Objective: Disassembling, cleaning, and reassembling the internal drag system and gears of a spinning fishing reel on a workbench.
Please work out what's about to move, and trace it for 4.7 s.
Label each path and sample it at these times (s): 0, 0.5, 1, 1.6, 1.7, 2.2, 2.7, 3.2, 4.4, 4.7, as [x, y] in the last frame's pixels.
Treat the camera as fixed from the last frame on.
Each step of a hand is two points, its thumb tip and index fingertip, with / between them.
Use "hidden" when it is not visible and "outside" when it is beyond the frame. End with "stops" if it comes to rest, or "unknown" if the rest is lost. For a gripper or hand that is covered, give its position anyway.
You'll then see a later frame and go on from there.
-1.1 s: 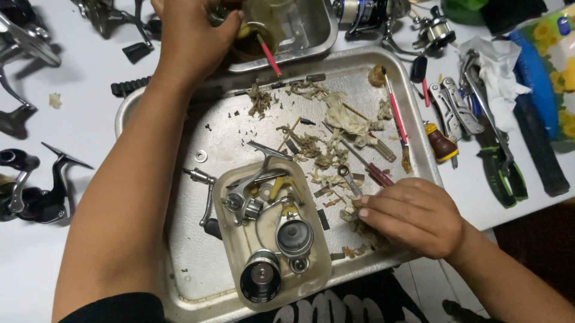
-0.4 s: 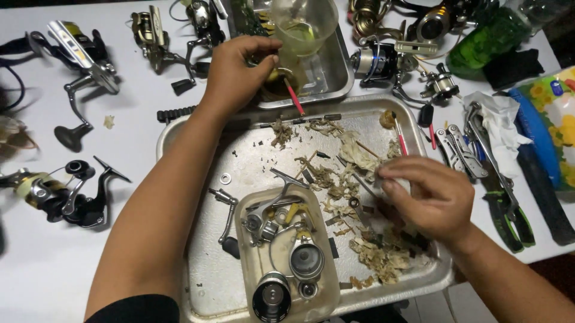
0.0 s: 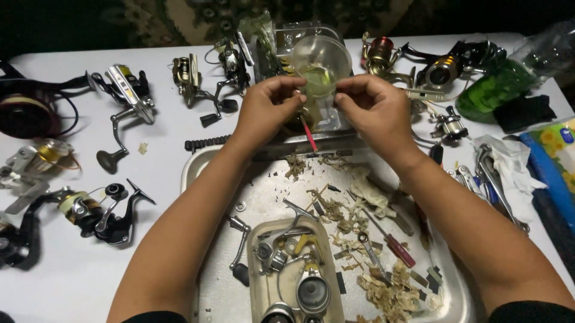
small gray razor blade piece: [334, 92] [317, 92] [323, 98] stops
left hand: [306, 101]/[307, 82] [313, 105]/[314, 91] [316, 108]/[319, 98] [318, 109]/[319, 101] [318, 108]/[319, 97] [318, 107]/[321, 99] [316, 111]/[321, 101] stops
right hand: [335, 98]/[338, 83] [317, 99]/[313, 86] [321, 108]/[325, 82] [320, 109]/[324, 87] [319, 108]/[324, 87] [319, 109]/[325, 88] [321, 110]/[326, 90] [321, 111]/[324, 92] stops

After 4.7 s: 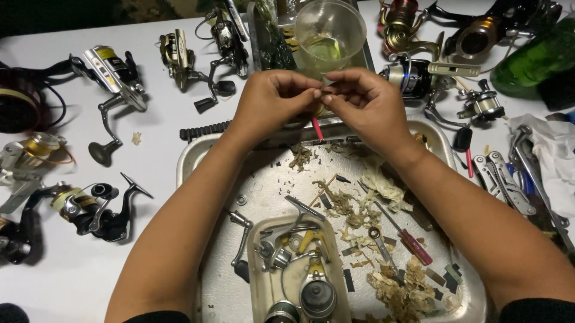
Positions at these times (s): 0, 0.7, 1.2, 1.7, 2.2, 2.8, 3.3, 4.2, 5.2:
right hand: [323, 98]/[327, 70] [327, 98]/[330, 70] [323, 102]/[329, 69] [323, 103]/[331, 67] [324, 102]/[333, 66] [325, 100]/[334, 66] [335, 88]/[335, 67] [332, 88]/[333, 68] [328, 89]/[325, 74]

